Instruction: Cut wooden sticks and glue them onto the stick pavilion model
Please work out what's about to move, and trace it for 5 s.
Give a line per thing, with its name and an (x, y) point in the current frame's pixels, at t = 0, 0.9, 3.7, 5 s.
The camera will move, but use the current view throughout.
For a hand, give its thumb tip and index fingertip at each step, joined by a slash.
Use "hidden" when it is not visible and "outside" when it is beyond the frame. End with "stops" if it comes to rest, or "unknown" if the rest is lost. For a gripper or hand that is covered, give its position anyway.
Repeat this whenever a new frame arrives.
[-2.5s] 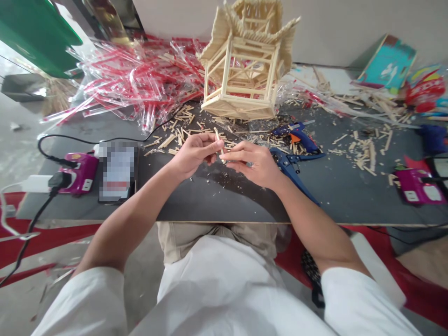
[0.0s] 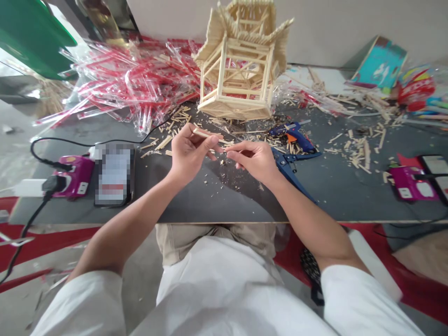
wooden stick railing piece: (211, 137) (206, 130) (209, 38) (205, 34)
left hand: (222, 135)/(206, 140) (217, 131)/(206, 133) (219, 61)/(208, 50) (213, 49)/(209, 42)
right hand: (226, 154)/(226, 153) (236, 147)/(229, 151) (250, 99)/(265, 95) (261, 94)/(255, 95)

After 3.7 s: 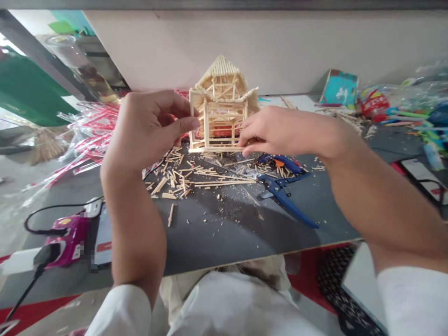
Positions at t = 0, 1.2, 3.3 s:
wooden stick railing piece: (192, 116) (188, 115) (173, 107)
left hand: (202, 130)/(192, 124) (196, 123)/(192, 120) (181, 121)/(175, 114)
right hand: (235, 149)/(247, 142) (243, 145)/(239, 145) (303, 154)/(299, 133)

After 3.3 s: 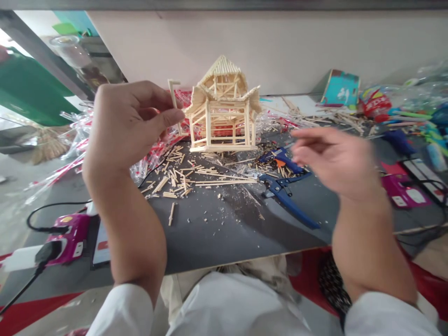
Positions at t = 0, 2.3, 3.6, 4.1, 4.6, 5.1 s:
blue hot glue gun: (283, 158) (283, 158) hidden (280, 157) (281, 153) (321, 91)
wooden stick railing piece: (175, 105) (179, 96) (127, 95) (162, 102) (177, 103) (174, 100)
left hand: (182, 119)/(176, 113) (191, 102)/(187, 104) (139, 105)/(131, 102) (167, 111)/(163, 109) (179, 117)/(175, 115) (177, 115)/(173, 114)

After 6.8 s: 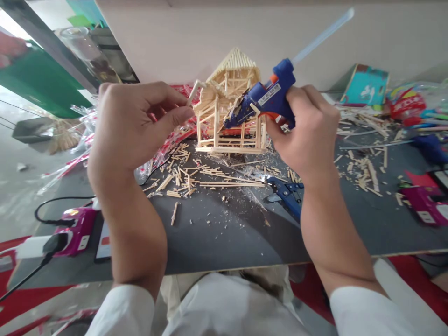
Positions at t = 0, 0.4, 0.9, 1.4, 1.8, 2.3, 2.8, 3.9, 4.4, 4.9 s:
blue hot glue gun: (267, 98) (270, 96) (285, 88) (316, 89) (319, 87) (326, 86) (325, 88) hidden hidden hidden
wooden stick railing piece: (191, 97) (193, 96) (193, 96) (195, 97) (196, 97) (200, 98) (204, 98) (250, 127) (251, 130) (236, 128)
left hand: (193, 110)/(191, 109) (193, 115)/(190, 108) (193, 116)/(190, 107) (195, 112)/(195, 107) (196, 115)/(195, 107) (197, 114)/(194, 106) (200, 114)/(199, 107) (242, 130)/(247, 135) (249, 129)/(246, 133) (214, 118)/(217, 118)
right hand: (268, 117)/(269, 98) (268, 116)/(270, 99) (279, 114)/(285, 99) (313, 122)/(320, 101) (313, 120)/(319, 97) (321, 119)/(322, 84) (320, 117)/(323, 77) (279, 125)/(275, 117) (261, 127)/(256, 135) (257, 129)/(253, 134)

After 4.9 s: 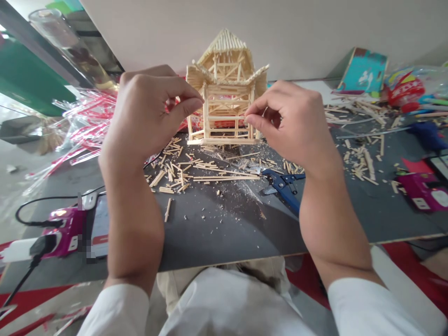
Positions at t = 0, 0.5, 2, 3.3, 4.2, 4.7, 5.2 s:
left hand: (200, 105)/(204, 105) (210, 120)/(209, 116) (203, 118)/(205, 119) (198, 119)/(202, 122) (204, 121)/(208, 124) stops

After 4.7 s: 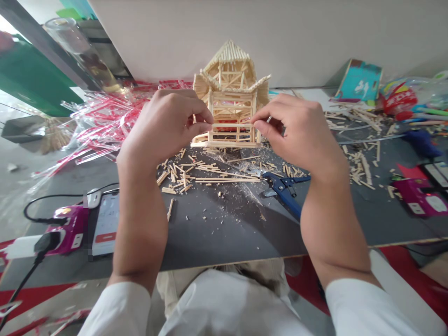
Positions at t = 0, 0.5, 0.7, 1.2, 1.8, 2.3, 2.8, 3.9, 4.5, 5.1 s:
left hand: (209, 126)/(212, 128) (208, 125)/(212, 128) (208, 125)/(213, 128) (205, 125)/(211, 127) (209, 129)/(208, 130) (207, 128)/(207, 129) (209, 129)/(208, 128) (201, 130)/(201, 130) (182, 127)/(176, 135) (200, 135)/(200, 132)
right hand: (257, 122)/(250, 128) (255, 125)/(251, 129) (256, 125)/(250, 131) (257, 126)/(252, 131) (257, 128)/(253, 132) (258, 127)/(253, 131) (263, 125)/(256, 129) (256, 112)/(257, 128) (261, 111)/(265, 120) (255, 109)/(258, 126)

